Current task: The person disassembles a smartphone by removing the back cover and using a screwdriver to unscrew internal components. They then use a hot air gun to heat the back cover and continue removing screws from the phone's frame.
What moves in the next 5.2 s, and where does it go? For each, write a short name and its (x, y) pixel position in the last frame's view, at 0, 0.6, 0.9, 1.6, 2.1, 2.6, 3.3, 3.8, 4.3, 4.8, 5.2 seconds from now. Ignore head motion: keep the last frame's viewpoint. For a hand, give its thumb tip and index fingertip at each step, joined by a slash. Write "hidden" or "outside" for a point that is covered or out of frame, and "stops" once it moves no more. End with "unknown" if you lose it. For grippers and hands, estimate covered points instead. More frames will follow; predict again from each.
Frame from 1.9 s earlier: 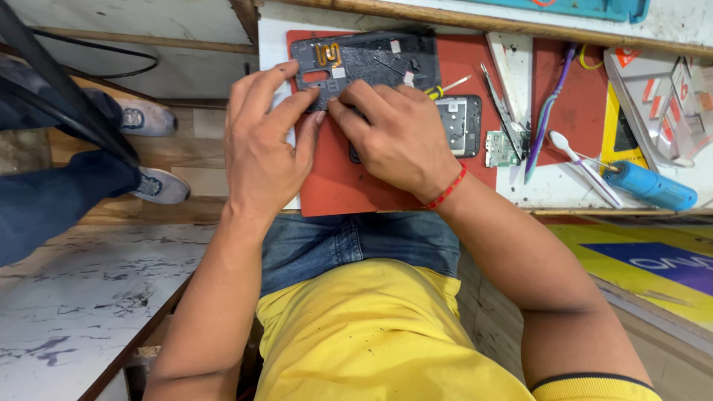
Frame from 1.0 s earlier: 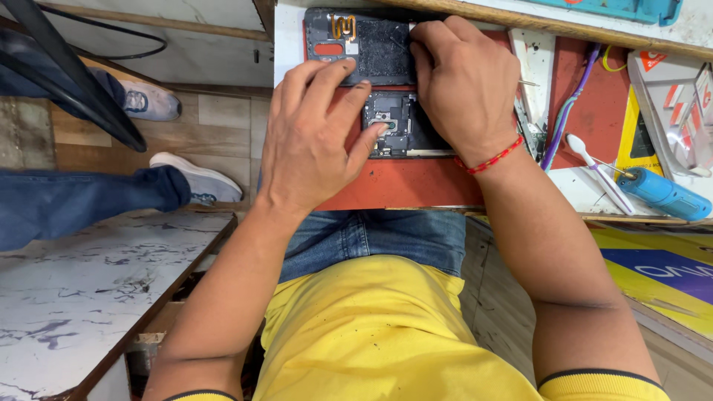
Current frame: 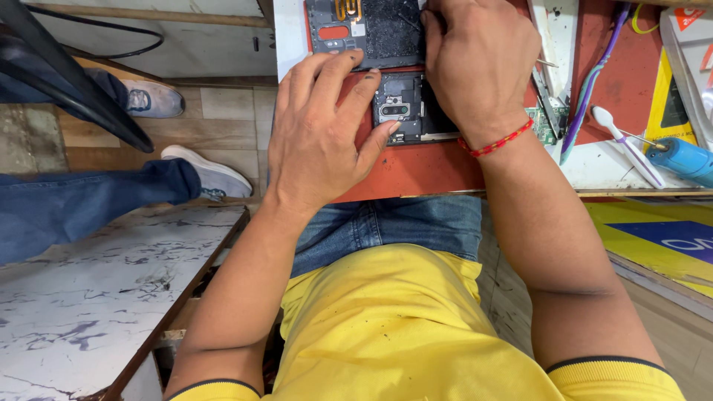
black phone back cover: (381, 29) (381, 29) (381, 29) (381, 29) (389, 34) (395, 34) (402, 21) (381, 55) (375, 47) (379, 46) (387, 40)
opened smartphone body: (429, 109) (429, 109) (429, 109) (444, 121) (436, 127) stops
black and yellow screwdriver: (541, 62) hidden hidden hidden hidden hidden hidden hidden hidden hidden (554, 49)
left hand: (391, 127)/(373, 77) (394, 131)/(374, 79) (398, 140)/(366, 78) (400, 171)/(372, 102) (365, 93)/(332, 9) (348, 98)/(337, 14) (360, 87)/(340, 42) (320, 107)/(318, 67) (327, 106)/(322, 60) (326, 102)/(323, 58) (344, 101)/(339, 61)
right hand: (434, 15)/(438, 14) (453, 23)/(457, 17) (466, 92)/(486, 57) (472, 159)/(483, 91) (480, 76)/(488, 26) (487, 36)/(487, 31) (484, 57)/(483, 51) (502, 46)/(503, 41) (446, 32)/(445, 25) (424, 38)/(429, 34) (430, 36)/(437, 31)

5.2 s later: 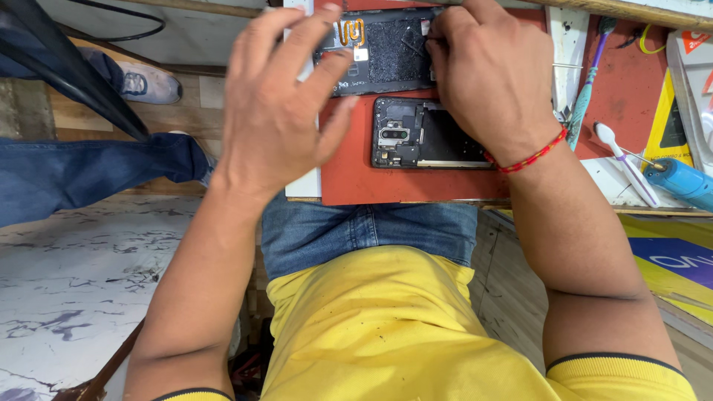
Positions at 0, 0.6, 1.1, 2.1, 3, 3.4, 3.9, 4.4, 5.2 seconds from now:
black and yellow screwdriver: (559, 65) (551, 69) hidden hidden hidden hidden (634, 95) (642, 92) (631, 98)
left hand: (346, 105)/(344, 64) (412, 107)/(411, 72) (397, 101)/(404, 74) (410, 94)/(419, 78) (410, 107)/(414, 79) (407, 111)/(413, 83) (409, 111)/(410, 85) stops
right hand: (436, 44)/(443, 40) (436, 46)/(446, 39) (550, 61)/(551, 72) (534, 125)/(544, 123) (529, 108)/(527, 104) (520, 115)/(523, 103) (511, 103)/(516, 99) (512, 111)/(514, 104) (525, 111)/(518, 102)

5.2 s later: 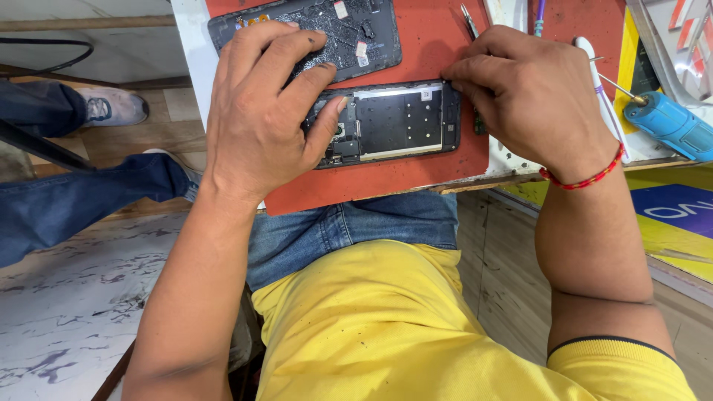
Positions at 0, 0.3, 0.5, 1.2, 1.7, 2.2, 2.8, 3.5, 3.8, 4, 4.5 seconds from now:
black and yellow screwdriver: (576, 49) (572, 52) (562, 37) (550, 69) (543, 70) (541, 70) (536, 62) (524, 43) (520, 47) (515, 44) (518, 51)
right hand: (468, 81)/(456, 73) (584, 26)/outside (548, 21)/outside (519, 69)/(609, 66) (513, 69)/(600, 66) (510, 67)/(598, 68) (506, 75)/(547, 54) (497, 64)/(529, 32) (491, 72)/(517, 41) (482, 67)/(510, 39) (509, 77)/(522, 41)

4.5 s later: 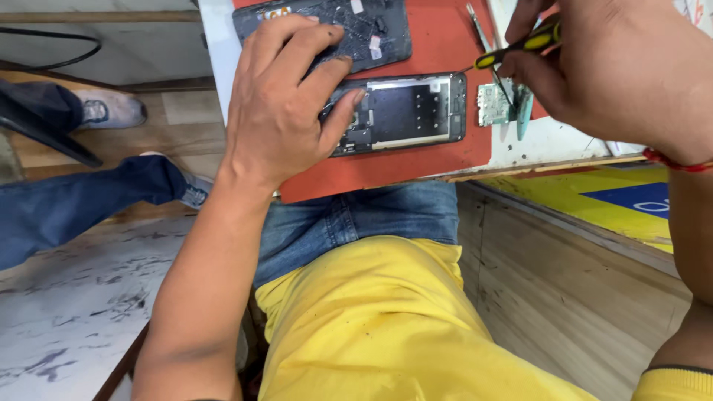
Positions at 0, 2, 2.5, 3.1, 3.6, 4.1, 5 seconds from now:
black phone back cover: (328, 29) (323, 48) (321, 45) (322, 49) (324, 49) (329, 53) (331, 45)
left hand: (346, 102)/(341, 70) (267, 37)/(256, 36) (264, 43)/(250, 31) (267, 44)/(255, 38) (264, 42)/(253, 51) (270, 47)/(258, 57) (276, 32)/(256, 53)
right hand: (515, 70)/(528, 35) (351, 28)/(362, 27) (469, 92)/(484, 103) (481, 83)/(494, 89) (565, 90)/(577, 94) (549, 93)/(564, 95) (484, 126)/(496, 125)

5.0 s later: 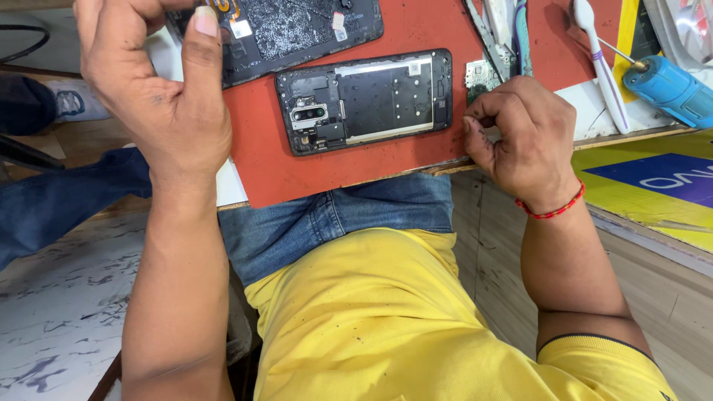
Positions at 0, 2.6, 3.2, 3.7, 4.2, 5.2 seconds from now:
black phone back cover: (287, 27) hidden (247, 49) (270, 25) (272, 21) (236, 54)
right hand: (467, 115)/(480, 114) (471, 91)/(477, 86) (428, 117)/(445, 116) (492, 87)/(507, 91) (473, 92)/(494, 95) (485, 109)/(506, 103)

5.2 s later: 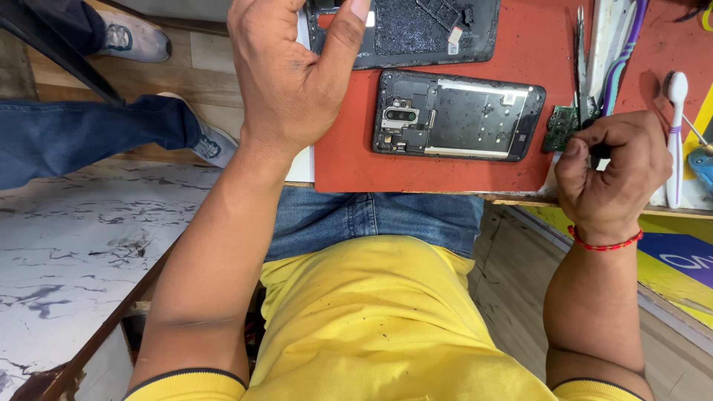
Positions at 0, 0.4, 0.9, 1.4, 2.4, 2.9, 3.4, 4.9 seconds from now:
black and yellow screwdriver: hidden hidden hidden hidden (527, 80) (589, 60) (639, 44) (504, 116)
right hand: (572, 142)/(591, 142) (580, 140)/(596, 142) (582, 136)/(597, 139) (582, 136)/(597, 143) (398, 105)/(404, 93) (425, 108)/(405, 91) (687, 32)/(677, 5) (480, 106)/(560, 121)

